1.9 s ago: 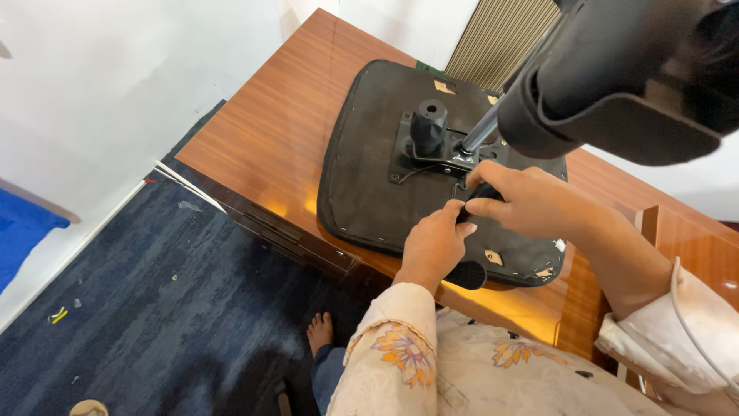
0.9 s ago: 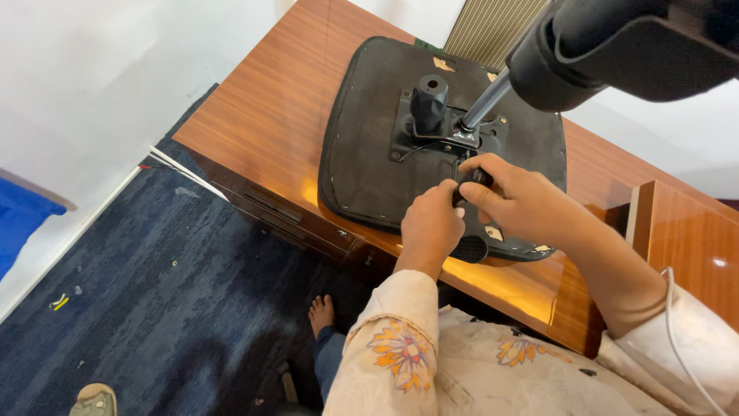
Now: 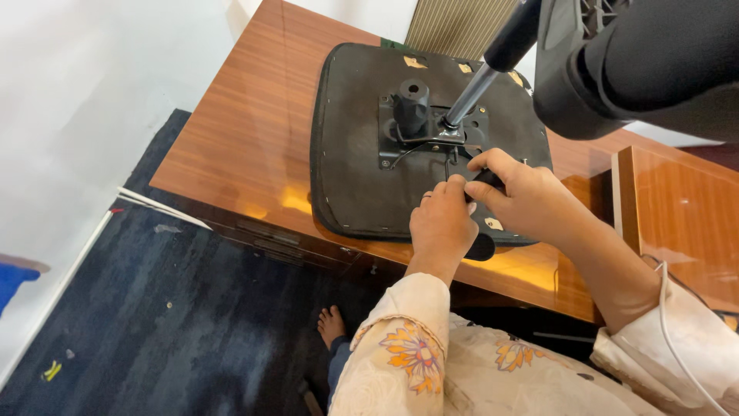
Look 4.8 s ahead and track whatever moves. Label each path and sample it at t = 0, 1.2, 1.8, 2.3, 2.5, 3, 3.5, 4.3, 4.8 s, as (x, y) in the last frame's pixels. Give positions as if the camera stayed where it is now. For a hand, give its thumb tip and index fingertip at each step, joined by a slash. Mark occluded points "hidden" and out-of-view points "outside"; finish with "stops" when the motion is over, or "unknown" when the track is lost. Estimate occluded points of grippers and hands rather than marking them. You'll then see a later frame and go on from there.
black-handled screwdriver: (479, 185) (469, 188) (469, 193) (472, 193) (471, 182) (474, 182) (478, 195) (469, 185) (464, 188)
left hand: (469, 208)/(460, 195) (460, 208)/(450, 193) (471, 208)/(450, 194) (466, 208)/(455, 195) (466, 207)/(447, 191) (470, 214)/(453, 188) (469, 216)/(455, 199) (469, 204)/(447, 190) (448, 218)/(437, 207)
right hand: (469, 189)/(475, 170) (470, 190)/(471, 171) (469, 198)/(466, 186) (472, 204)/(465, 200) (466, 193)/(470, 177) (463, 195)/(467, 179) (471, 209)/(467, 196) (464, 193)/(472, 172) (460, 180)/(475, 163)

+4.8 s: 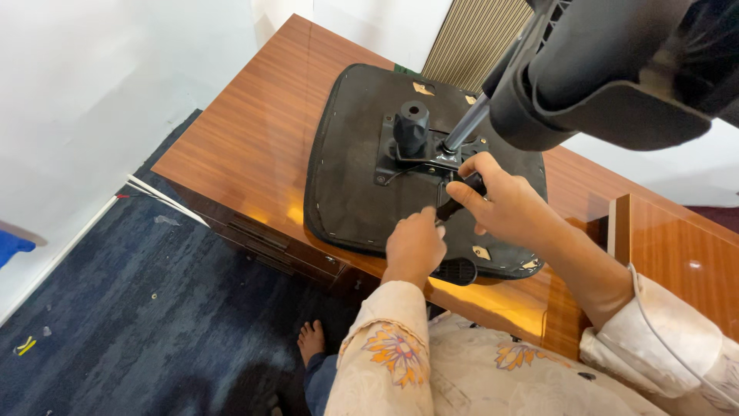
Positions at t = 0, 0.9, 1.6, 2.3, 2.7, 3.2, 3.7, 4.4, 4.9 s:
black-handled screwdriver: (455, 201) (436, 224) (443, 222) (441, 221) (442, 223) (442, 220) (443, 224) (444, 222) (493, 211)
left hand: (441, 232)/(432, 221) (416, 250)/(418, 230) (424, 240)/(420, 243) (415, 247)/(417, 242) (413, 250)/(418, 242) (413, 245)/(418, 240) (414, 248)/(421, 243) (413, 239)/(415, 235) (422, 223)/(417, 218)
right hand: (451, 192)/(468, 179) (448, 227)/(444, 222) (454, 234)/(448, 213) (448, 227)/(451, 200) (447, 227)/(454, 197) (449, 229)/(445, 200) (456, 224)/(449, 206) (459, 225)/(452, 208) (550, 194)/(545, 197)

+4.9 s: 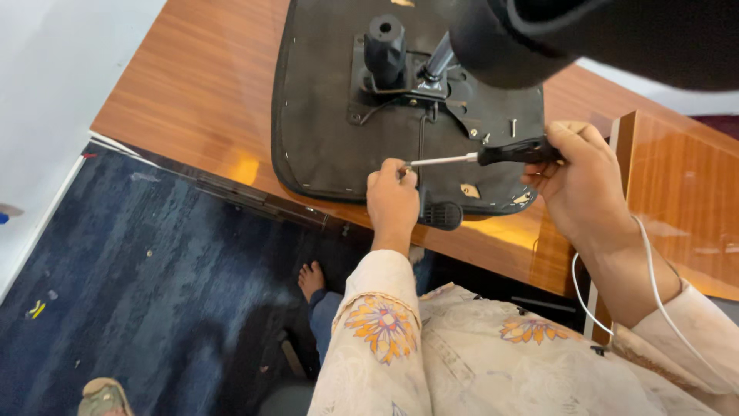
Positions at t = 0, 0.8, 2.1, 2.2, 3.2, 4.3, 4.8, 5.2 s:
black-handled screwdriver: (491, 155) (491, 184) (500, 169) (503, 169) (505, 173) (520, 196) (520, 176) (526, 170)
black office chair with wheeled base: (430, 79) (407, 82) (412, 79) (413, 78) (428, 68) (412, 38) (408, 34) (365, 33)
left hand: (412, 172)/(406, 167) (462, 198)/(455, 181) (430, 212)/(432, 195) (423, 198)/(426, 191) (379, 167)/(384, 170) (314, 120)/(322, 125) (379, 176)/(338, 188) (355, 187)/(324, 203)
right hand: (556, 130)/(549, 134) (484, 169)/(475, 178) (489, 161)/(483, 168) (493, 161)/(488, 167) (498, 161)/(492, 168) (509, 180)/(508, 189) (506, 161)/(505, 167) (508, 158)/(511, 163)

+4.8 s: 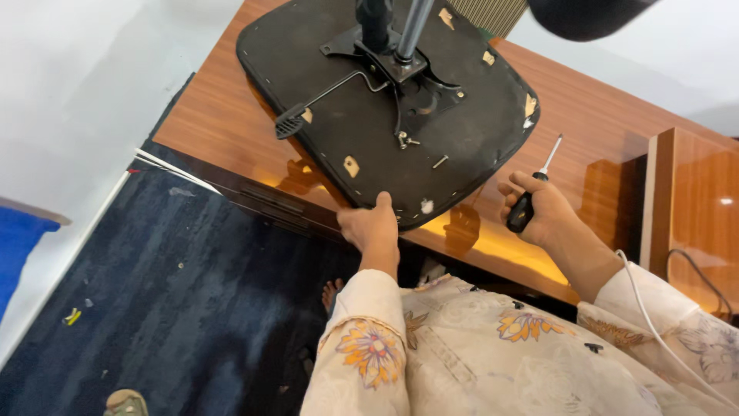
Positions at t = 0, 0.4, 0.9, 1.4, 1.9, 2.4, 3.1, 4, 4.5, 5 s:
black-handled screwdriver: (533, 187) (538, 182) (533, 175) (515, 179) (514, 180) (516, 186) (445, 154) (403, 181) (389, 175) (362, 151)
black office chair with wheeled base: (403, 60) (365, 64) (361, 75) (370, 81) (366, 82) (359, 104) (351, 121) stops
left hand: (387, 194)/(350, 207) (364, 206)/(337, 222) (324, 214)/(309, 221) (309, 216)/(287, 219) (305, 214)/(266, 205) (311, 234)/(272, 226) (358, 206)/(330, 170) (357, 209)/(341, 175) (355, 205)/(344, 181) (358, 203)/(344, 180)
right hand: (517, 173)/(517, 179) (518, 170)/(522, 175) (514, 166)/(515, 172) (500, 159)/(501, 172) (495, 161)/(498, 171) (493, 176)/(501, 182) (459, 173)/(457, 151) (418, 198)/(412, 174) (406, 190)/(393, 159) (365, 158)/(359, 101)

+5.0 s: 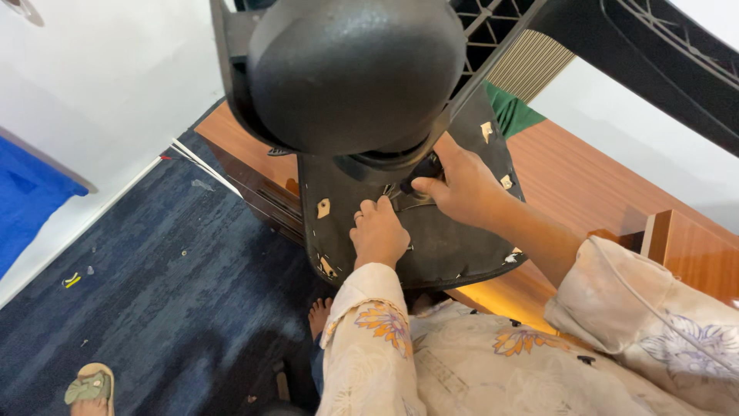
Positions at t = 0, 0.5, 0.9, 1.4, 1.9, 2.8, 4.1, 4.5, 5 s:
black-handled screwdriver: (417, 177) (421, 181) (425, 177) (415, 180) (423, 171) (437, 181) (401, 192) stops
left hand: (393, 228)/(384, 205) (393, 231)/(383, 206) (478, 262)/(460, 218) (496, 289)/(485, 259) (442, 257)/(432, 242) (397, 244)/(393, 205) (409, 218)/(382, 183) (402, 228)/(386, 191) (400, 229)/(385, 192)
right hand: (418, 183)/(425, 137) (419, 169)/(441, 150) (429, 158)/(453, 144) (411, 171)/(429, 155) (427, 163)/(438, 145) (449, 178)/(454, 164) (402, 193)/(409, 167) (398, 187)/(418, 194) (395, 181)/(407, 182)

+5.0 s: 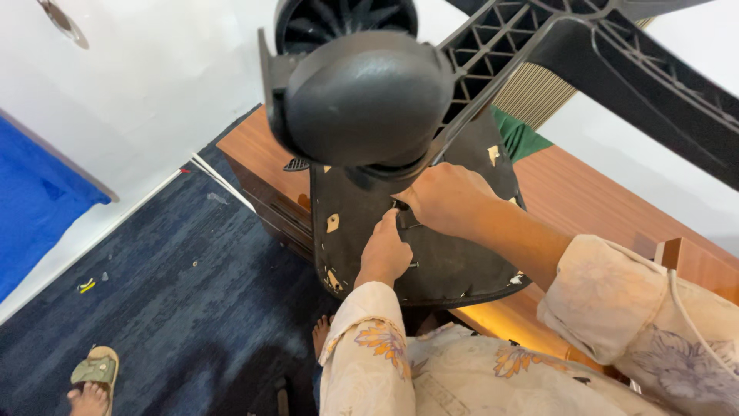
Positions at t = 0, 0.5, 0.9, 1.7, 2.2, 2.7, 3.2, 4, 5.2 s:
black-handled screwdriver: (401, 207) (405, 200) (405, 203) (425, 211) (420, 203) hidden hidden (418, 202) hidden
left hand: (404, 246)/(391, 209) (399, 245)/(391, 211) (396, 244)/(391, 215) (415, 206)/(410, 198) (423, 204)/(411, 199) (429, 204)/(420, 205) (431, 207)/(422, 190) (426, 211)/(408, 197) (423, 205)/(415, 205)
right hand: (400, 198)/(412, 200) (411, 194)/(430, 179) (413, 210)/(407, 200) (428, 199)/(433, 192) (428, 196)/(427, 194) (444, 197)/(448, 202) (443, 197)/(447, 199) (429, 198)/(418, 194) (425, 197)/(420, 198)

